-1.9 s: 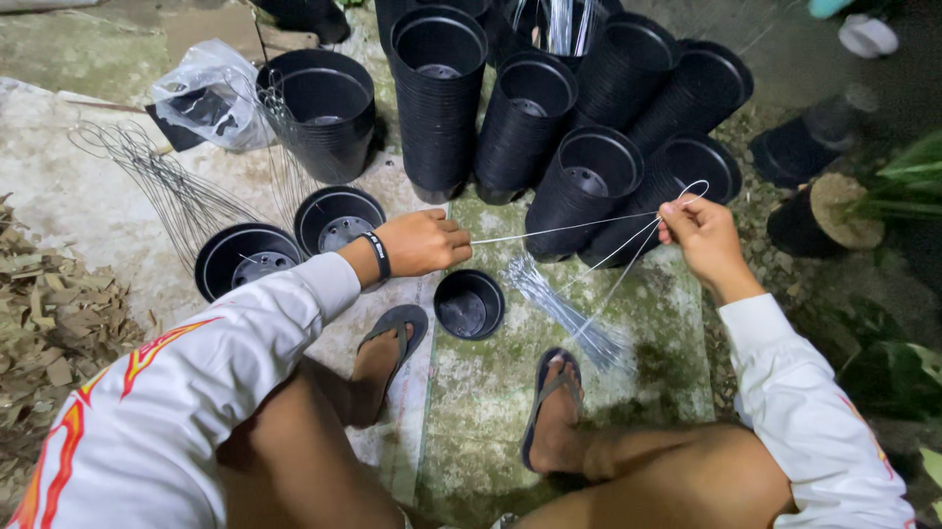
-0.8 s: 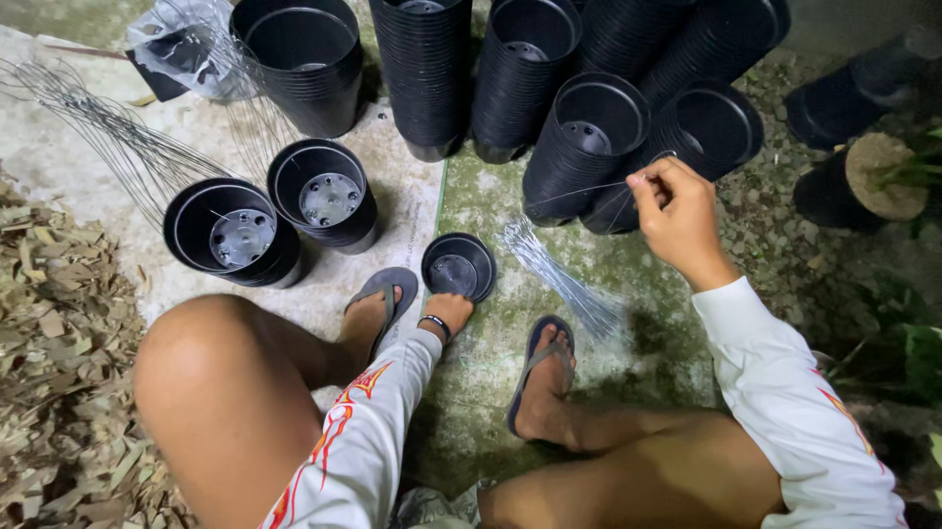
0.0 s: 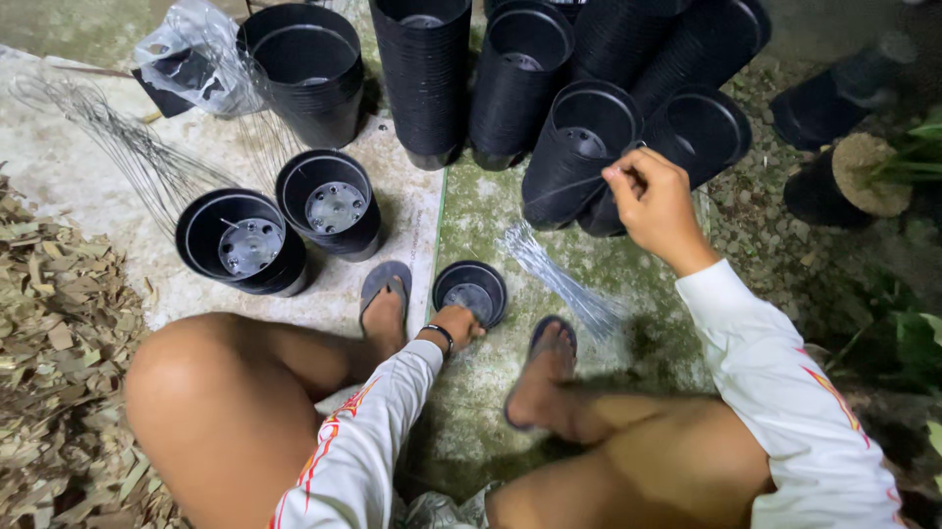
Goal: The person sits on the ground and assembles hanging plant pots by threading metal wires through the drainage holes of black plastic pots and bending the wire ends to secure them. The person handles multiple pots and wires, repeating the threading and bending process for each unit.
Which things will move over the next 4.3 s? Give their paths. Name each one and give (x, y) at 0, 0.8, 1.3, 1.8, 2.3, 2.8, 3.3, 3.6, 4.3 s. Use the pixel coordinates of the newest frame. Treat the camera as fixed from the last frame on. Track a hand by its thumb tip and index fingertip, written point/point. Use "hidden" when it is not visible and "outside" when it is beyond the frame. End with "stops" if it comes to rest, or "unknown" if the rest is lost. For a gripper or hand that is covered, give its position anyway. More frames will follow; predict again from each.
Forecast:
three-strand metal wire hanger: (592, 182) (480, 128) (475, 127) (479, 134) (469, 130) (488, 135) stops
left hand: (481, 332)/(473, 331) (476, 351)/(475, 355) (480, 352)/(475, 353) (468, 345)/(459, 344) (467, 348)/(464, 346) (480, 345)/(473, 350) (483, 342)/(475, 350) (477, 349)/(481, 349) (475, 338)/(473, 341)
right hand: (607, 170)/(613, 175) (474, 132)/(482, 134) (473, 128)/(483, 130) (476, 134)/(486, 136) (465, 130)/(474, 134) (484, 139)/(492, 141) (487, 140)/(495, 142) stops

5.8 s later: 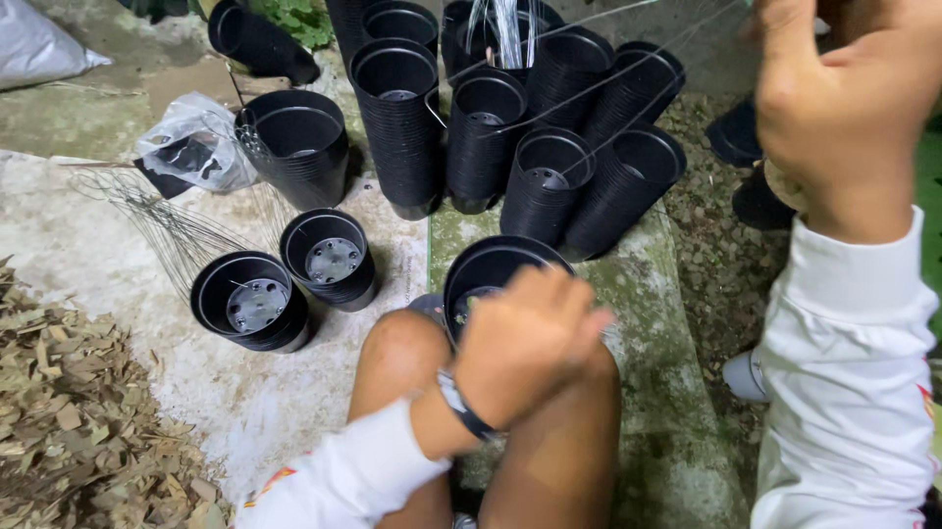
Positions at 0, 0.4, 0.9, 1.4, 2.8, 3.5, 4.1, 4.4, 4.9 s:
black plastic pot: (497, 284) (504, 299) (504, 299) (504, 299) (504, 299) (486, 311) (464, 320) stops
three-strand metal wire hanger: (626, 73) (656, 70) (648, 64) (632, 79) (642, 89) (591, 115) (552, 122) stops
left hand: (593, 322)/(564, 313) (449, 169)/(469, 167) (470, 191)/(489, 176) (454, 189)/(473, 173) (435, 187)/(460, 197) (448, 223)/(452, 236) (437, 225)/(435, 247) stops
right hand: (790, 18)/(768, 30) (847, 5)/(815, 12) (707, 226)/(672, 163) (583, 246)/(572, 228) (643, 307)/(634, 295) (589, 303)/(586, 284) (557, 321)/(548, 313) (553, 328)/(546, 316) (551, 331)/(542, 319)

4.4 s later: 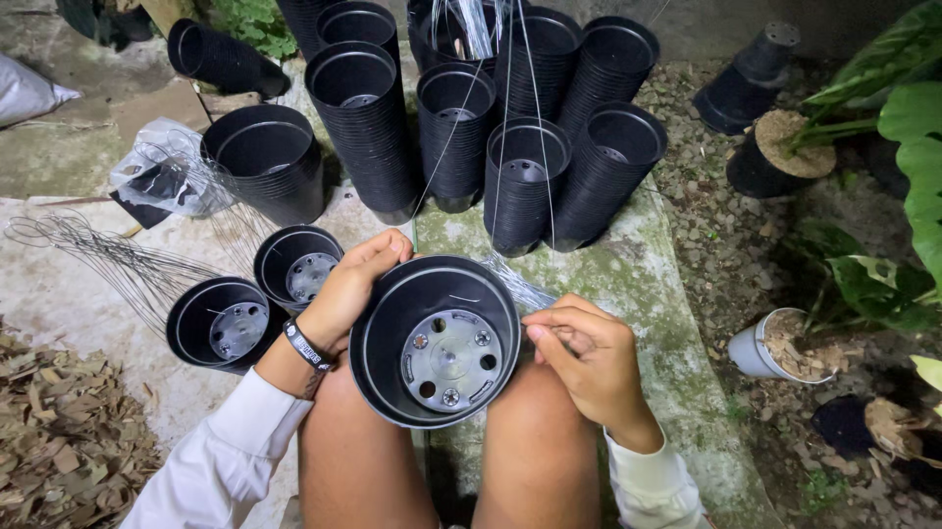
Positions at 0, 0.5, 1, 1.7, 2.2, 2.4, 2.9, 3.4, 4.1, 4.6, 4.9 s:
black plastic pot: (437, 341) (435, 342) (416, 346) (395, 343) (391, 348) (392, 348) (395, 347) (434, 332) (441, 335) stops
three-strand metal wire hanger: (503, 125) (507, 124) (463, 126) (431, 132) (413, 141) (410, 145) (412, 143) (473, 135) (478, 135) (493, 129) (502, 129)
left hand: (402, 245)/(402, 265) (401, 244)/(403, 266) (394, 243)/(395, 263) (383, 246)/(386, 266) (380, 248)/(385, 268) (382, 246)/(385, 269) (385, 247)/(389, 270) (398, 245)/(403, 267) stops
right hand: (535, 335)/(526, 323) (534, 338)/(522, 326) (511, 345)/(503, 336) (482, 348)/(474, 338) (483, 347)/(475, 339) (481, 349)/(471, 340) (485, 344)/(476, 339) (514, 312)/(508, 313) (509, 306)/(506, 308) (519, 308)/(514, 296) (531, 308)/(525, 308)

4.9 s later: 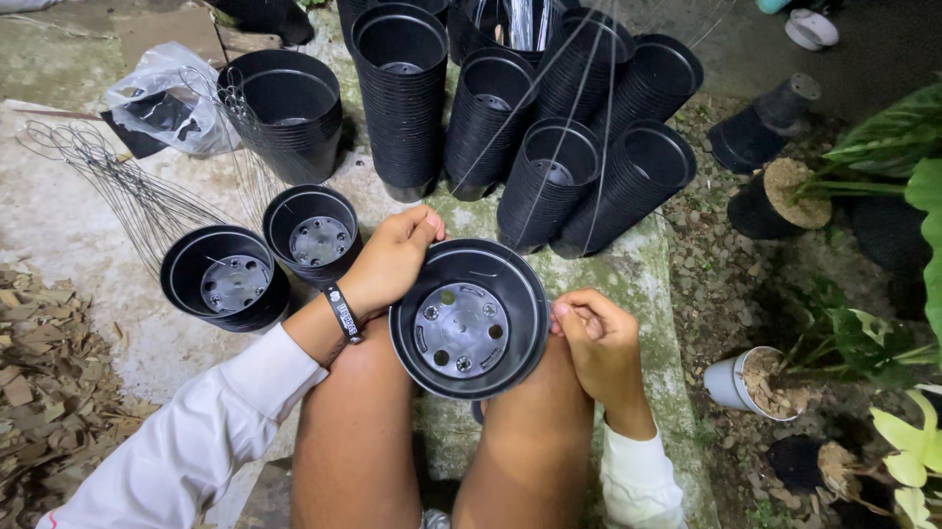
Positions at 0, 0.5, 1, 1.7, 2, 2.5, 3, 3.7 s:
black plastic pot: (469, 319) (471, 325) (478, 322) (480, 324) (481, 326) (479, 327) (476, 321) (455, 302)
three-strand metal wire hanger: (567, 125) (563, 126) (575, 127) (553, 126) (559, 121) (538, 117) (563, 116) (443, 113)
left hand: (435, 222)/(439, 242) (438, 222)/(442, 240) (439, 222)/(444, 242) (438, 222)/(442, 245) (438, 219)/(442, 242) (434, 217)/(440, 241) (436, 222)/(444, 240) (392, 268)/(391, 262)
right hand: (560, 309)/(552, 309) (556, 309)/(548, 313) (546, 325)/(562, 287) (549, 311)/(556, 310) (536, 311)/(564, 316) (539, 297)/(558, 314) (517, 313)/(547, 292) (466, 318)/(456, 289)

